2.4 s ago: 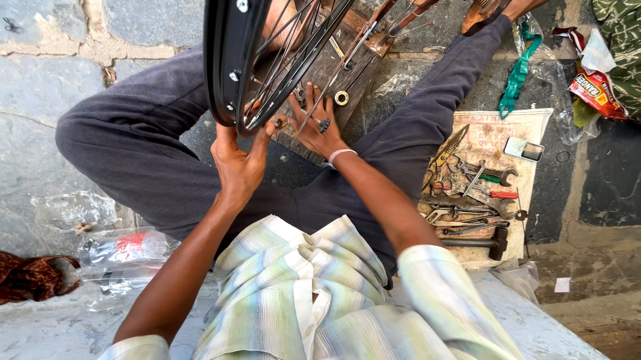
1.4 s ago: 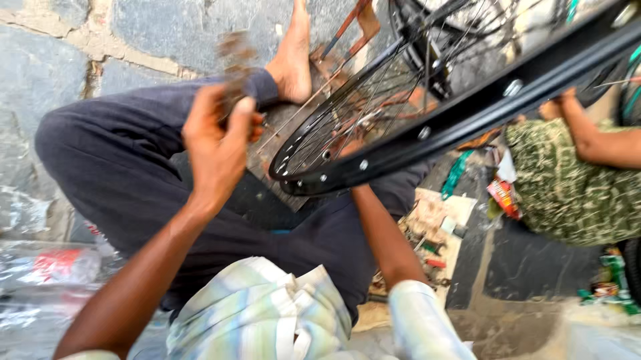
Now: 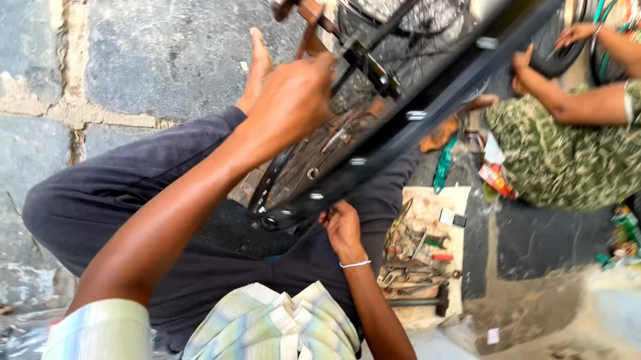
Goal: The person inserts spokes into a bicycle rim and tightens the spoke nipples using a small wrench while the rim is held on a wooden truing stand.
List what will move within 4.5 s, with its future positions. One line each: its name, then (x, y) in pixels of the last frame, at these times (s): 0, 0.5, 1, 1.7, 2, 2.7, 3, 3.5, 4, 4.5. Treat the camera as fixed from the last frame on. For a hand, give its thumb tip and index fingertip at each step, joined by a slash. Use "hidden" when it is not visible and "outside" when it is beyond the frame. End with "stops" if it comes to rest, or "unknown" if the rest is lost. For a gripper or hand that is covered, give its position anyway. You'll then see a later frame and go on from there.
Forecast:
black spoked bicycle wheel: (391, 95) (391, 95) (391, 95) (391, 95) (391, 95) (391, 95) (391, 95) (391, 95) (274, 114) (254, 122)
small silver open-ended wrench: hidden (384, 150) (362, 126) (366, 116) (371, 117) (383, 97) (384, 97) (449, 119) (309, 207) (290, 124)
left hand: (325, 84)/(324, 74) (337, 48)/(327, 52) (345, 54)/(338, 56) (347, 49)/(343, 53) (343, 48)/(340, 52) (337, 58)/(336, 61) (341, 57)/(340, 60) (318, 44)/(320, 51) (194, 151)/(199, 152) (222, 172)/(231, 173)
right hand: (334, 202)/(334, 205) (388, 162)/(371, 151) (356, 137)/(353, 132) (366, 122)/(375, 105) (374, 121)/(381, 101) (381, 103)/(363, 104) (382, 105)/(364, 106) (434, 113)/(378, 117) (303, 197)/(308, 192) (312, 144)/(308, 135)

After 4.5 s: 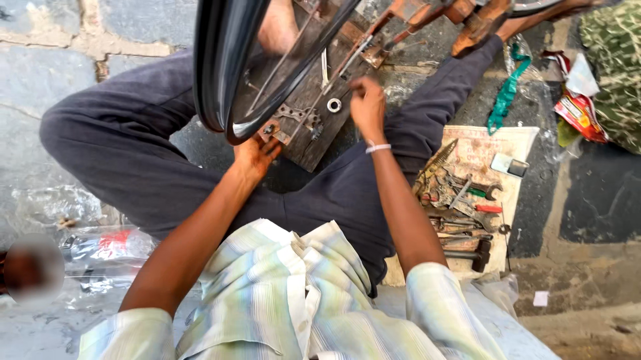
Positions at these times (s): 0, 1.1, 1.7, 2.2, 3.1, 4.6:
black spoked bicycle wheel: (262, 60) (262, 60) (262, 60) (262, 60) (252, 69) outside
round metal spoke key: (335, 105) (301, 101) (301, 100) (302, 100) (305, 99) hidden
left hand: (257, 126)/(267, 128) (240, 139)/(237, 135) (272, 140)/(266, 132) (270, 135)/(271, 131) (258, 127)/(214, 94) (300, 121)/(255, 31)
right hand: (352, 95)/(349, 84) (299, 111)/(302, 101) (300, 111)/(302, 100) (301, 111)/(303, 100) (302, 112)/(304, 101) (273, 77)/outside

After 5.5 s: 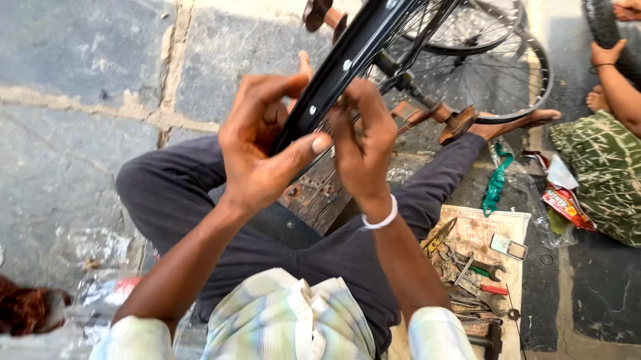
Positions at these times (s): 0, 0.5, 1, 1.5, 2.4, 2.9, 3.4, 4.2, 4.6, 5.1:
black spoked bicycle wheel: (366, 60) (352, 65) (354, 66) (363, 65) (355, 82) (369, 62) (360, 73) (379, 52) (377, 52) (362, 65)
round metal spoke key: (344, 102) (339, 106) (334, 110) hidden hidden (357, 100) hidden hidden hidden hidden
left hand: (324, 142)/(297, 88) (314, 149)/(297, 111) (316, 149)/(290, 92) (317, 153)/(301, 111) (290, 50)/(328, 74) (321, 130)/(286, 66) (337, 127)/(314, 85) (339, 133)/(322, 80) (335, 135)/(305, 86) (328, 142)/(311, 75)
right hand: (326, 114)/(327, 96) (324, 126)/(304, 94) (321, 112)/(324, 103) (327, 132)/(298, 91) (310, 125)/(310, 104) (351, 119)/(368, 99) (332, 118)/(331, 66) (355, 103)/(344, 47) (327, 96)/(343, 76) (354, 119)/(362, 101)

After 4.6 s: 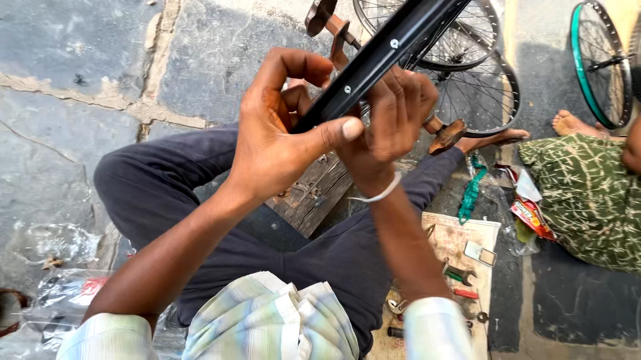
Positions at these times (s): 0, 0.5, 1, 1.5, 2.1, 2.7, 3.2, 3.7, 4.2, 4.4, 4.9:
black spoked bicycle wheel: (391, 55) (373, 67) (359, 96) (351, 100) (338, 117) (341, 114) (340, 118) (336, 120) (337, 122) (329, 135) (296, 149)
round metal spoke key: hidden hidden (464, 86) (452, 89) hidden hidden hidden hidden hidden (494, 129) (326, 193)
left hand: (352, 133)/(322, 83) (343, 141)/(331, 72) (356, 136)/(343, 69) (343, 139)/(330, 80) (339, 146)/(327, 97) (345, 146)/(331, 93) (342, 149)/(327, 98) (339, 150)/(325, 98) (341, 150)/(327, 100) (316, 171)/(302, 117) (269, 209)/(259, 199)
right hand: (342, 94)/(362, 75) (365, 119)/(372, 102) (458, 90)/(458, 95) (450, 88)/(450, 96) (453, 98)/(455, 98) (456, 94)/(457, 96) (456, 98)/(455, 100) (457, 97)/(456, 98) (455, 99)/(454, 99) (472, 140)/(481, 130) (322, 198)/(328, 196)

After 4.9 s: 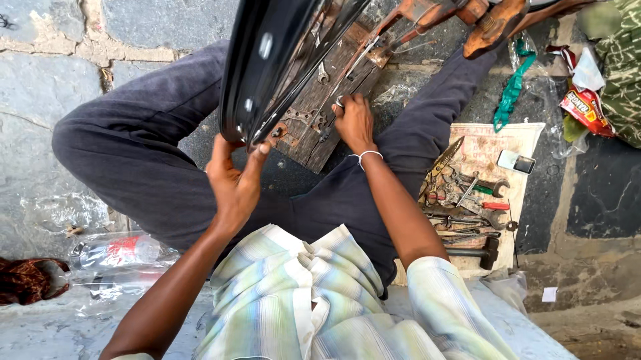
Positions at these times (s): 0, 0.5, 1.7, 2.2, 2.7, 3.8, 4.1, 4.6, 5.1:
black spoked bicycle wheel: (285, 60) (379, 0) stops
flat rusty multi-hole spanner: (302, 118) (292, 132) outside outside hidden hidden hidden hidden hidden
small silver open-ended wrench: (320, 65) (320, 65) hidden (326, 148) (325, 153) (413, 104) (432, 109) (415, 89) (414, 44)
left hand: (265, 142)/(251, 130) (296, 155)/(296, 158) outside outside outside outside outside outside outside
right hand: (335, 108)/(343, 104) (310, 139)/(318, 131) (332, 151)/(333, 140) (354, 157)/(351, 162) (346, 162)/(346, 163) (419, 96)/(398, 79) (424, 114)/(405, 100) (419, 89)/(398, 85) (433, 31)/(404, 30)

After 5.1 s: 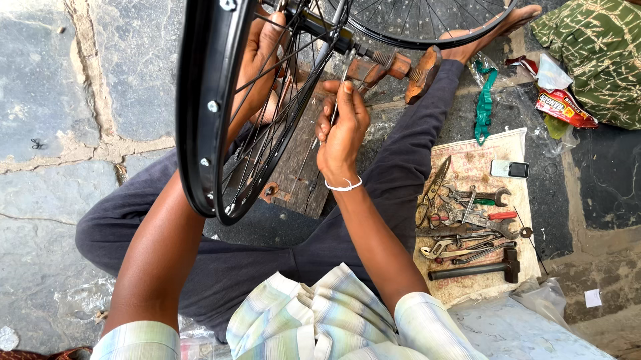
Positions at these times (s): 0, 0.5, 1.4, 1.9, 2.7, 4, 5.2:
black spoked bicycle wheel: (255, 95) (255, 95) (255, 95) (255, 95) (255, 95) (228, 131) (253, 146)
flat rusty multi-hole spanner: hidden hidden hidden hidden (227, 206) (282, 174) hidden
small silver open-ended wrench: (340, 95) (332, 89) (343, 66) (340, 89) (306, 175) (286, 151) hidden
round metal spoke key: (322, 137) (322, 137) (322, 137) (322, 137) (322, 137) (330, 152) hidden
left hand: (278, 20)/(276, 53) (274, 22)/(277, 49) (262, 47)/(272, 59) (237, 32)/(265, 44) (216, 188)/(226, 188) (148, 80)/(156, 83) (235, 140)/(240, 140)
right hand: (350, 82)/(327, 86) (340, 75)/(320, 78) (347, 68)/(328, 80) (341, 78)/(333, 104) (304, 173)/(305, 165) (320, 149)/(326, 152) (270, 161)/(275, 157)

